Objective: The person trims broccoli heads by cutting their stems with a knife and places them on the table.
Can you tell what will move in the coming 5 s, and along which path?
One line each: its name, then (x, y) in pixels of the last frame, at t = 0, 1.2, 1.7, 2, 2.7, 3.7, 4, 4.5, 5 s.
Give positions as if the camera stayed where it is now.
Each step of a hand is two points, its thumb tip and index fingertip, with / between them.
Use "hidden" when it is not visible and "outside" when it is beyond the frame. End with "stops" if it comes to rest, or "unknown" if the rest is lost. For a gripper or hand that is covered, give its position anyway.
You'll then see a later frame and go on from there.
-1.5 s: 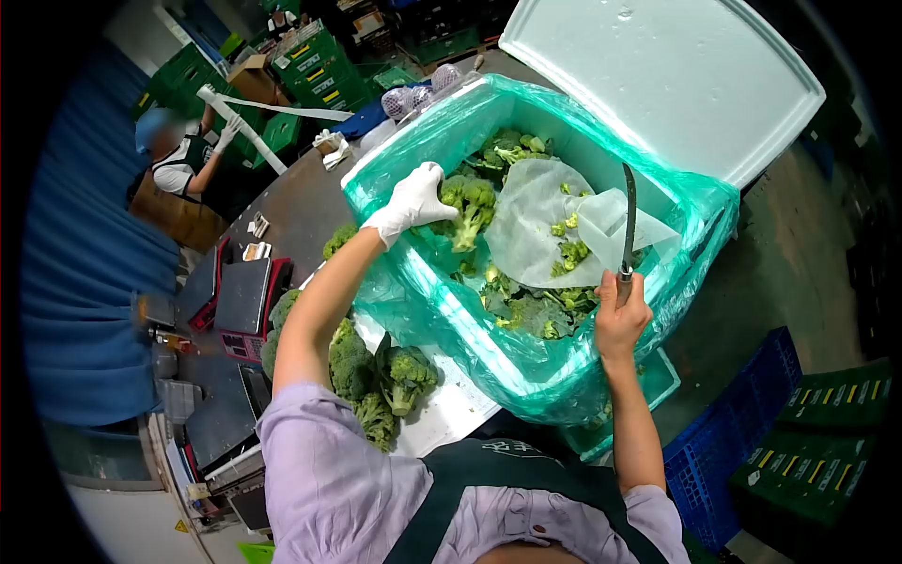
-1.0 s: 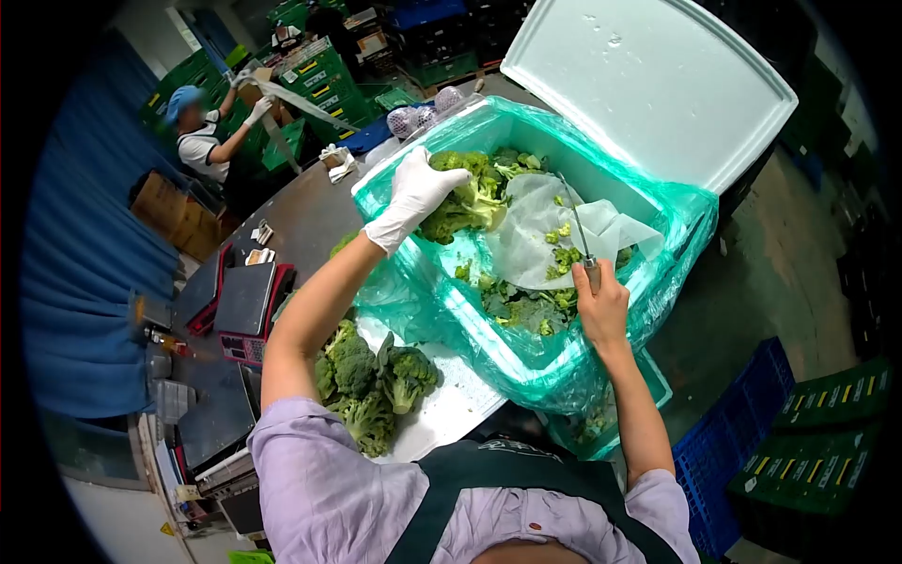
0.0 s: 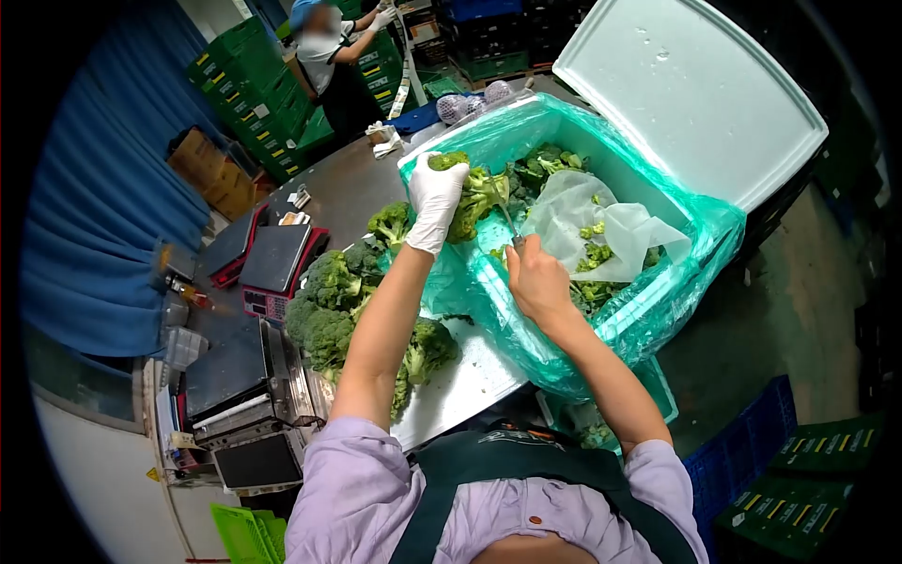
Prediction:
broccoli head: (472, 197) (458, 192) (504, 184) (528, 190) (542, 172) (524, 194) (521, 192) (511, 191) (513, 190)
curved knife: (513, 233) (525, 243) (545, 238) (559, 246) (536, 291) (555, 226) (561, 242) (540, 238) (551, 259)
left hand: (465, 166)/(439, 158) (449, 162)/(444, 155) (475, 149)/(478, 144) (504, 154)/(506, 155) (512, 138)/(515, 137) (486, 174)/(492, 171) (480, 177)/(483, 174) (479, 187)/(476, 172) (497, 195)/(484, 172)
right hand: (506, 252)/(526, 254) (538, 268)/(556, 266) (557, 265)/(571, 275) (568, 272)/(584, 281) (553, 305)/(566, 307) (563, 264)/(581, 264) (556, 262)/(574, 263) (559, 277)/(574, 274) (560, 297)/(579, 293)

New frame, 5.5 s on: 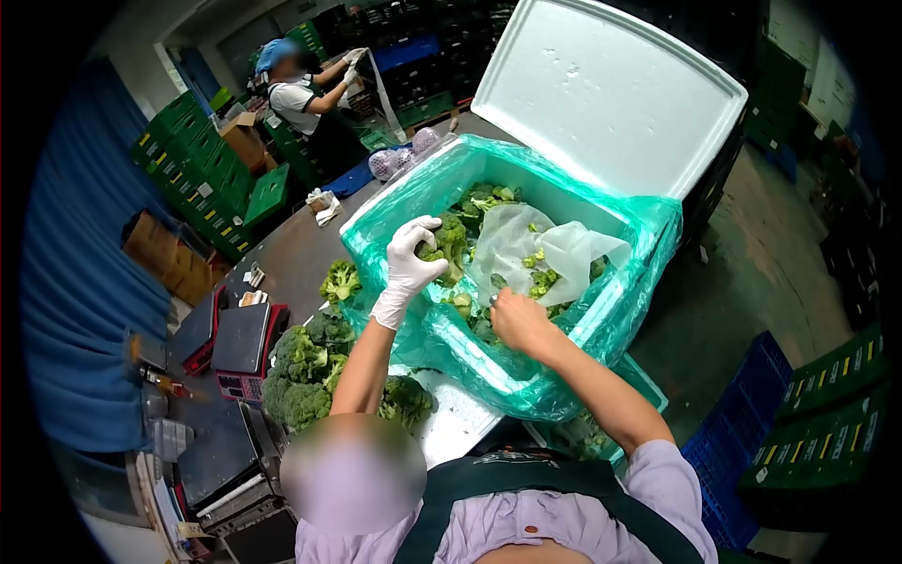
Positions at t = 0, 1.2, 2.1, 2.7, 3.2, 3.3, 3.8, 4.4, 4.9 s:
broccoli head: (448, 247) (428, 256) (441, 255) (438, 258) (443, 257) (445, 257) (445, 259) (434, 258) (415, 274)
curved knife: (498, 282) (521, 282) (499, 299) (511, 275) (492, 295) (493, 294) (528, 287) (522, 284) (518, 285)
left hand: (440, 257)/(426, 246) (396, 247)/(382, 239) (423, 246)/(404, 238) (417, 247)/(400, 239) (427, 246)/(411, 240) (428, 244)/(412, 238) (429, 243)/(414, 238) (415, 251)/(399, 242) (393, 257)/(383, 246)
right hand: (497, 306)/(507, 304) (520, 303)/(534, 303) (502, 317)/(519, 313) (517, 296)/(530, 293) (505, 322)/(518, 313) (506, 321)/(519, 310) (524, 321)/(538, 316) stops

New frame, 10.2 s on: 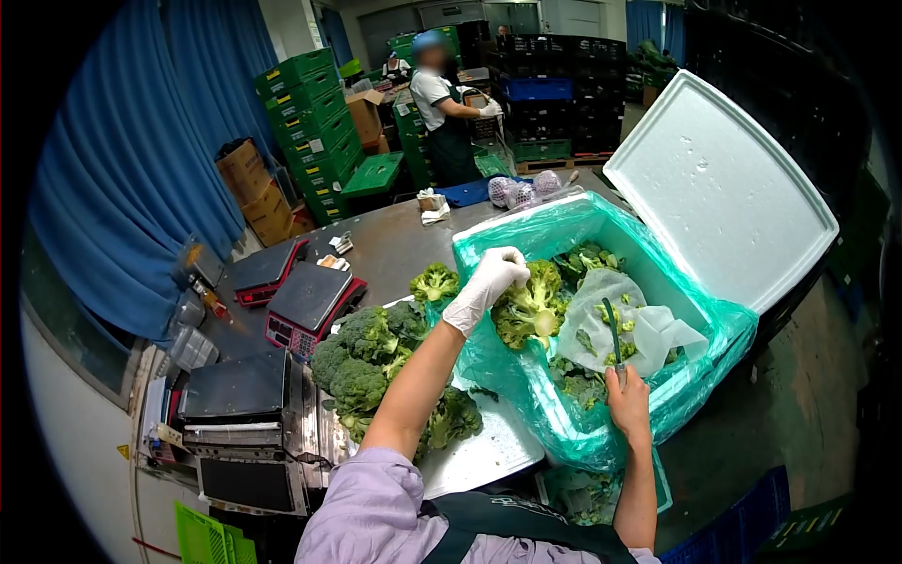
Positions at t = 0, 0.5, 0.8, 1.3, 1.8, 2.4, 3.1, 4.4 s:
curved knife: (616, 341) (616, 341) (616, 341) (616, 341) (585, 344) (569, 312) (609, 340) (608, 337)
left hand: (524, 277)/(519, 274) (524, 277)/(519, 274) (524, 277)/(519, 274) (525, 277)/(521, 274) (528, 277)/(523, 275) (535, 276)/(530, 275) (547, 281)/(541, 280) (545, 284)/(536, 280)
right hand: (608, 372)/(616, 382) (608, 371)/(617, 381) (609, 371)/(617, 381) (608, 372)/(615, 381) (582, 361)/(598, 362) (595, 344)/(602, 343) (601, 358)/(616, 361) (601, 358)/(614, 363)

